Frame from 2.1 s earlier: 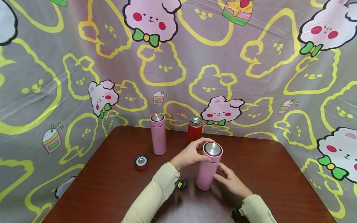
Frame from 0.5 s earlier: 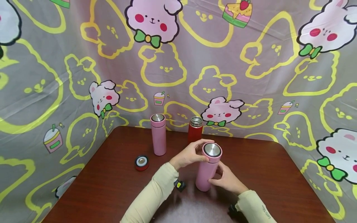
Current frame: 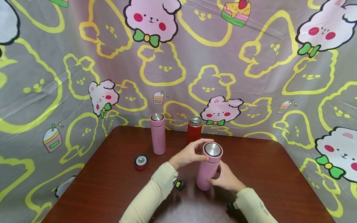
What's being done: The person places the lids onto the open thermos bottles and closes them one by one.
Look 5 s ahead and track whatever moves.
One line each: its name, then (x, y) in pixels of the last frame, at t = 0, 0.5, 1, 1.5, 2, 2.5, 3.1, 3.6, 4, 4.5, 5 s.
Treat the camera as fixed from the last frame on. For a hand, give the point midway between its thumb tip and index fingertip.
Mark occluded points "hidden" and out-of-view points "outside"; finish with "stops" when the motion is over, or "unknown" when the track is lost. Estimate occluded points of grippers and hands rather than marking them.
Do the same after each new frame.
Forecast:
pink thermos bottle: (207, 174) (225, 165) (243, 154) (248, 148) stops
pink lid with steel top: (213, 151) (232, 145) (251, 135) (257, 130) stops
left hand: (211, 150) (200, 159) (183, 171) (176, 173) (176, 173) (176, 171) (159, 160) (148, 158) (147, 160) stops
right hand: (207, 171) (225, 165) (243, 154) (249, 148) (251, 146) (253, 152) (234, 169) (212, 156) (204, 146) (197, 139) (195, 135)

